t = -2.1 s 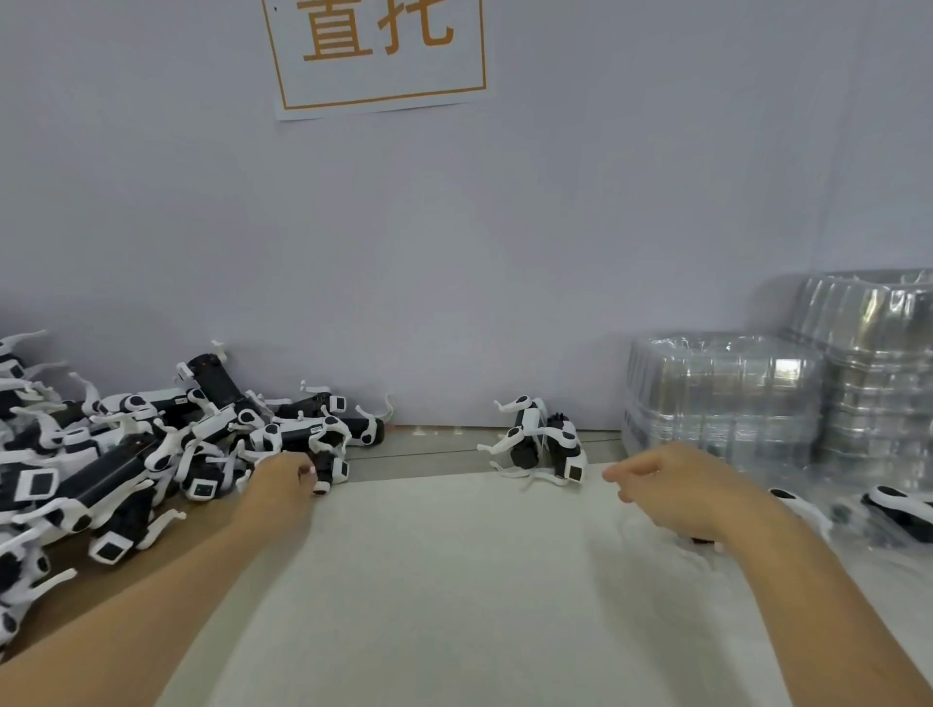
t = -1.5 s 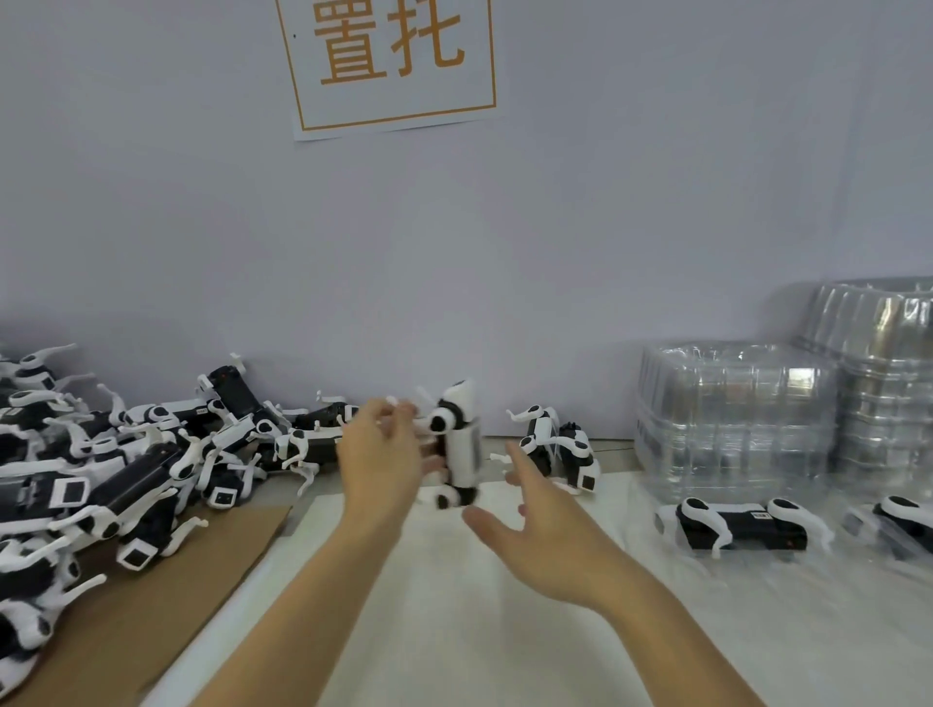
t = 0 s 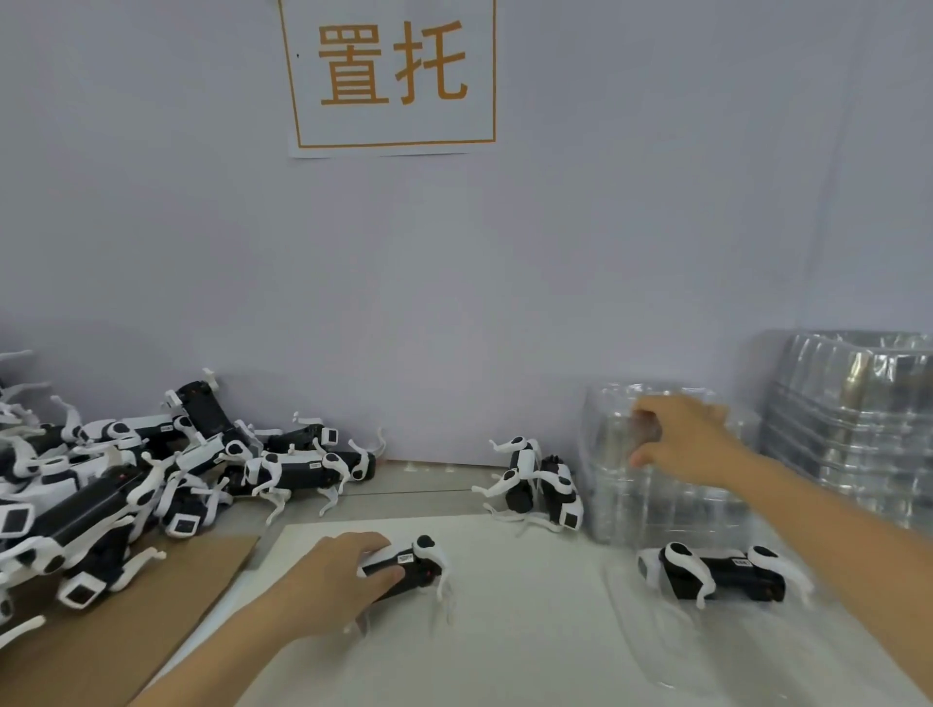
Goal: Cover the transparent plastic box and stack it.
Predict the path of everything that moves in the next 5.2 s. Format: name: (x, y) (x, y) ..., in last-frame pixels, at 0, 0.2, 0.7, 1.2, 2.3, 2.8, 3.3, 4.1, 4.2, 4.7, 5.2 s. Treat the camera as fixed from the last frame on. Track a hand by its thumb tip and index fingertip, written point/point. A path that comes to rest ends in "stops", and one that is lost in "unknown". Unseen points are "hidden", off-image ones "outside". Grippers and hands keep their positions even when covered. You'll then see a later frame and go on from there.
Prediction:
black and white robot dog toy: (399, 571) (348, 547) (236, 584) stops
stack of clear plastic trays: (668, 466) (568, 469) (493, 500) (477, 508) (485, 517) stops
clear plastic tray: hidden hidden (475, 434) (474, 364) (680, 338) (691, 313) (515, 404) (479, 515) (495, 518) (501, 558) (496, 563)
left hand: (399, 560)/(396, 564) (339, 535)/(325, 547) (469, 473)/(426, 440) (434, 494)/(396, 459) (397, 437)/(409, 425) (433, 462)/(380, 438) (433, 487)/(439, 491) (442, 430)/(445, 452) (446, 445)/(454, 448) (448, 477)/(478, 470) (437, 480)/(465, 470)
right hand: (625, 468)/(637, 437) (525, 471)/(536, 440) (451, 455)/(443, 429) (478, 349)/(467, 336) (720, 319)/(698, 313) (783, 333)/(757, 309) (543, 330)/(524, 343) (476, 432)/(482, 443) (486, 430)/(486, 439) (505, 442)/(484, 448) (503, 444)/(475, 449)

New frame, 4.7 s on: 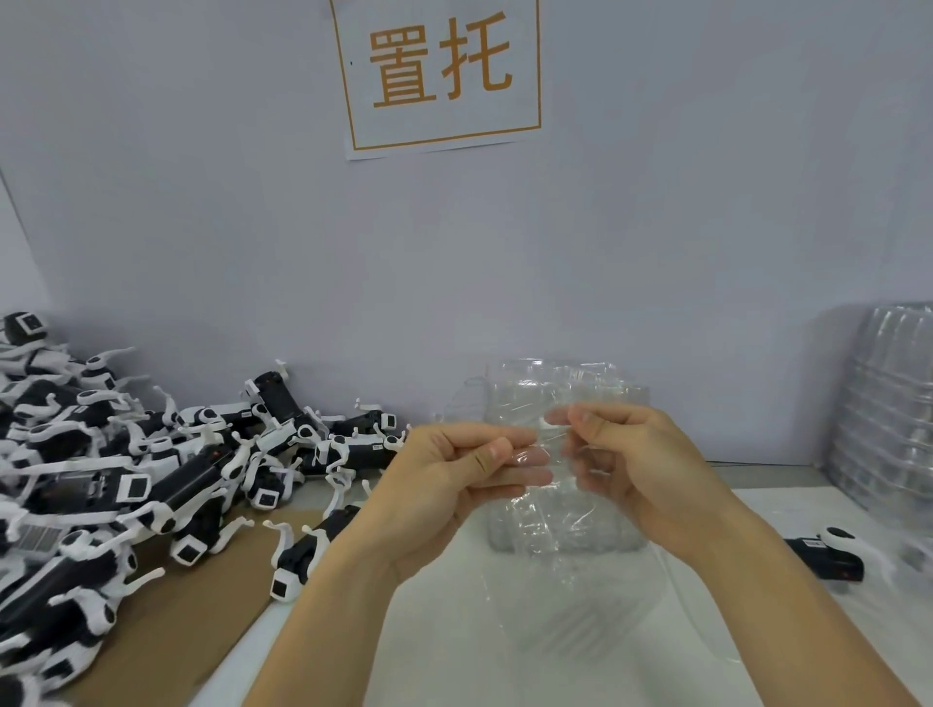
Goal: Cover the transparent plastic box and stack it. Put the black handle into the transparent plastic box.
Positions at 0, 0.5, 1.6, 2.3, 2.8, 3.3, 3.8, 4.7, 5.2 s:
black and white robot dog toy: (311, 551) (311, 551) (336, 541) (571, 392) (534, 543) (521, 568) (527, 582) (538, 579) (540, 576)
clear plastic tray: (561, 525) (556, 528) (529, 633) (529, 633) (530, 651) (530, 643) (539, 635) (539, 627) (538, 626)
left hand: (509, 447)/(537, 440) (500, 448)/(526, 440) (328, 501)/(342, 508) (467, 395)/(473, 393) (478, 558)/(492, 550) (486, 546)/(501, 556) (479, 577)/(491, 544) (480, 535)/(494, 522) (519, 541)/(522, 525)
right hand: (562, 416)/(542, 422) (561, 416)/(533, 422) (490, 550)/(488, 530) (558, 414)/(564, 394) (523, 560)/(530, 538) (528, 598)/(522, 546) (519, 601)/(512, 548) (575, 553)/(554, 563) (577, 547)/(558, 530)

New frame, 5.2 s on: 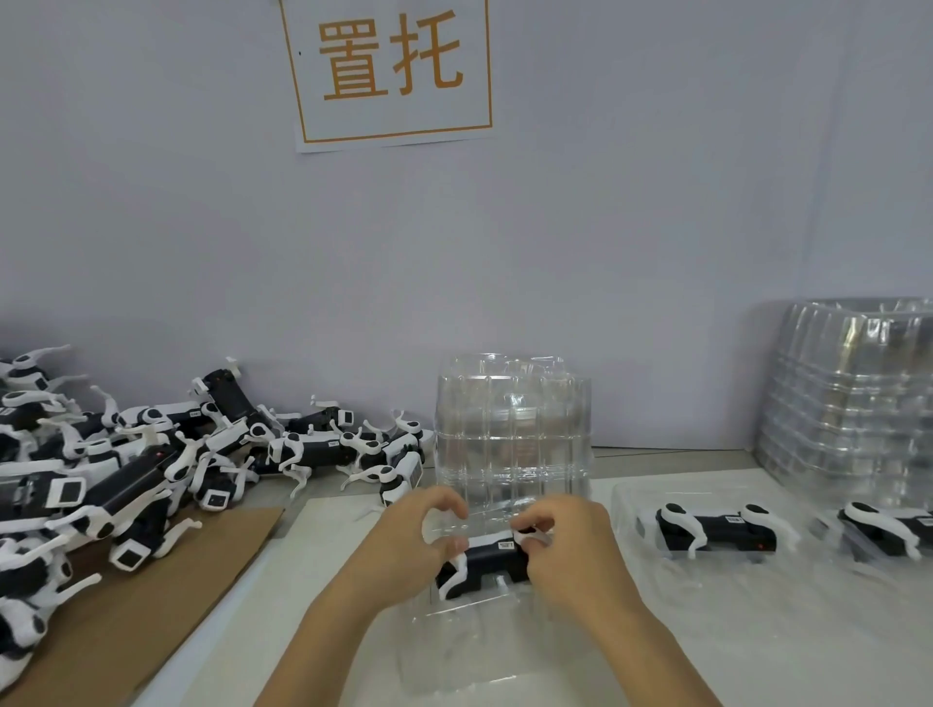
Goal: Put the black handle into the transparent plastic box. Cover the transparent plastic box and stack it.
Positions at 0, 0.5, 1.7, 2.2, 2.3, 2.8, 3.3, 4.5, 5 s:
black and white robot dog toy: (488, 563) (489, 537) (449, 448) (465, 554) (466, 554) (457, 558) (488, 547) (682, 469) (682, 469)
clear plastic tray: (484, 609) (496, 573) (437, 454) (466, 585) (469, 597) (458, 601) (488, 597) (689, 490) (689, 490)
clear plastic tray: hidden hidden hidden hidden hidden hidden hidden (508, 380) (485, 343)
left hand: (467, 530)/(470, 515) (519, 576)/(511, 511) (409, 432)/(441, 422) (492, 622)/(484, 519) (493, 623)/(487, 518) (416, 524)/(380, 519) (413, 495)/(403, 515) (436, 451)/(451, 445) (426, 434)/(437, 426)
right hand: (523, 533)/(505, 518) (587, 460)/(562, 455) (496, 450)/(482, 392) (579, 512)/(560, 491) (615, 541)/(569, 514) (633, 532)/(582, 508) (473, 650)/(467, 465) (558, 429)/(558, 353) (520, 353)/(506, 334)

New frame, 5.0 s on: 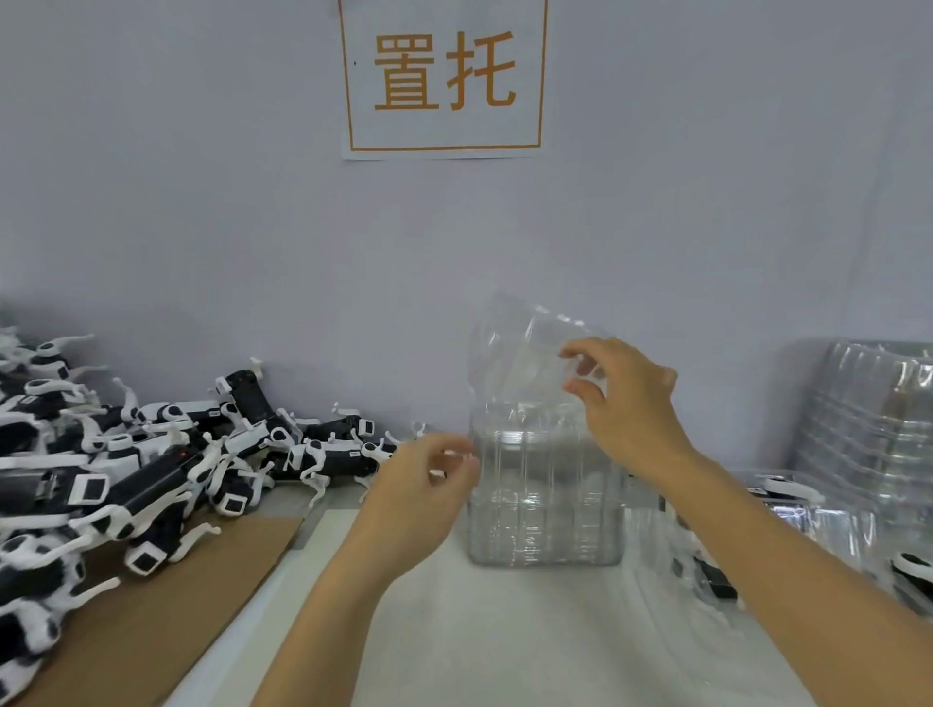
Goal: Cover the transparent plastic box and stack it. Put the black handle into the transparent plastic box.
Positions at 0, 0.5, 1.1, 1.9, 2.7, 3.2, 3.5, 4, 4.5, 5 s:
clear plastic tray: (536, 364) (466, 376) (358, 382) (478, 400) (552, 647) stops
clear plastic tray: (539, 354) (494, 370) (693, 346) (567, 405) stops
black and white robot dog toy: (427, 498) (427, 498) (427, 498) (427, 498) (427, 498) (430, 497) (389, 480) (403, 452) (332, 473) (415, 506)
left hand: (473, 454)/(482, 447) (386, 402)/(398, 423) (238, 398)/(251, 415) (388, 423)/(394, 446) (434, 559)/(437, 504) (434, 544)/(439, 501) (358, 484)/(361, 474) (330, 418)/(371, 406) (291, 477)/(308, 476) (399, 475)/(382, 455)
right hand: (567, 376)/(555, 356) (496, 464)/(486, 432) (731, 343)/(684, 357) (545, 408)/(567, 349) (590, 580)/(563, 562) (578, 619)/(578, 608) (583, 618)/(581, 605) (501, 478)/(493, 414) (493, 517)/(483, 478) (496, 539)/(486, 501)

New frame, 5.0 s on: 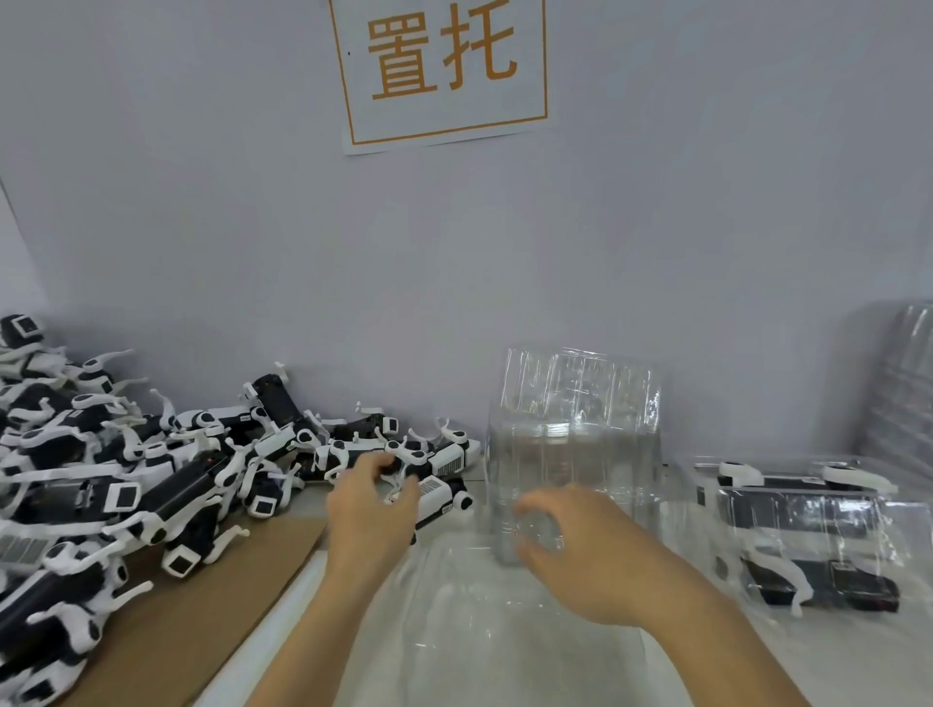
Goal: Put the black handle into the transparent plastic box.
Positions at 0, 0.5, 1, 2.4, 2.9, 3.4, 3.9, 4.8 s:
stack of clear plastic trays: (574, 478) (575, 481) (625, 464) stops
black and white robot dog toy: (432, 504) hidden hidden (322, 510) (322, 510) (346, 495) (627, 346) (767, 406)
black and white robot dog toy: (445, 458) hidden hidden (530, 384) (609, 407) (555, 435) (684, 372) (762, 347)
left hand: (414, 473)/(397, 453) (527, 410)/(495, 441) (517, 416)/(534, 442) (549, 425)/(520, 429) (543, 421)/(534, 412) (341, 463)/(334, 488) (633, 422)/(600, 350) (407, 428)/(431, 424)
right hand: (512, 539)/(502, 498) (523, 566)/(519, 520) (524, 563)/(518, 522) (545, 402)/(517, 400) (626, 401)/(585, 415) (559, 433)/(538, 443) (619, 373)/(617, 385) (745, 379)/(781, 348)

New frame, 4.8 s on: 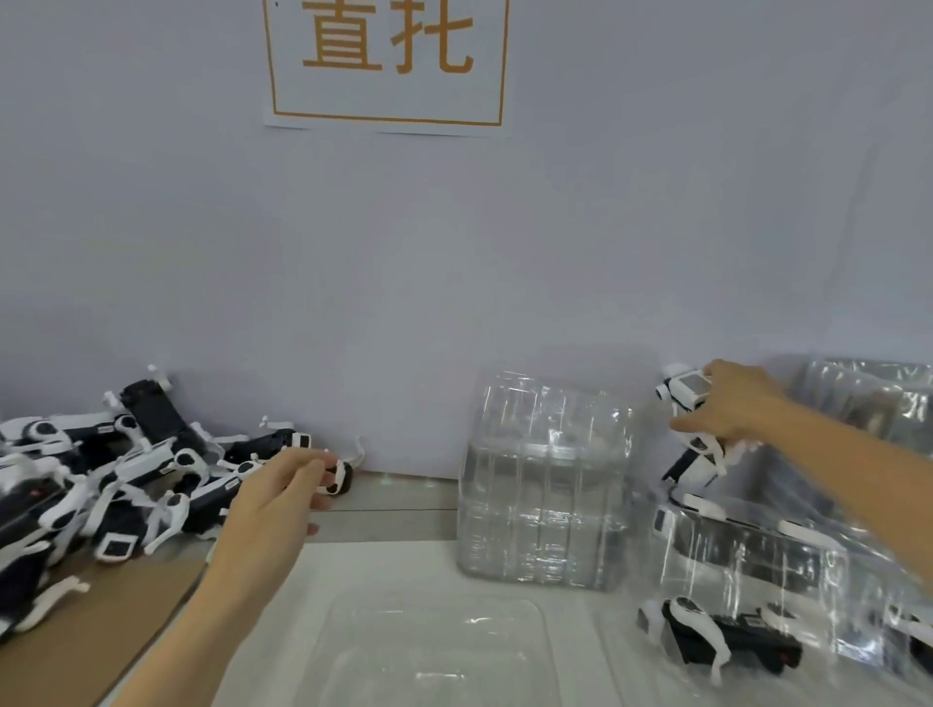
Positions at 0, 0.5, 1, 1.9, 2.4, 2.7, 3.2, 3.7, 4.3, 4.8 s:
clear plastic tray: (434, 653) (434, 653) (434, 653) (434, 653) outside outside outside outside outside (357, 567)
black and white robot dog toy: (219, 499) (219, 499) (228, 487) (424, 455) (443, 596) (420, 637) (422, 667) (443, 657) (445, 677) (357, 550)
left hand: (311, 464)/(340, 460) (285, 515)/(284, 493) (242, 477)/(253, 461) (360, 516)/(366, 478) (368, 587)/(387, 587) (365, 605)/(386, 604) (359, 643)/(383, 593) (368, 646)/(388, 590) outside/(466, 616) (364, 514)/(386, 505)
right hand: (671, 423)/(704, 393) (628, 382)/(586, 354) (642, 392)/(574, 390) (392, 494)/(397, 457) (440, 621)/(452, 605) (425, 639)/(407, 595) (384, 670)/(362, 685) (472, 618)/(485, 623) (484, 569)/(464, 566) (504, 509)/(484, 492)

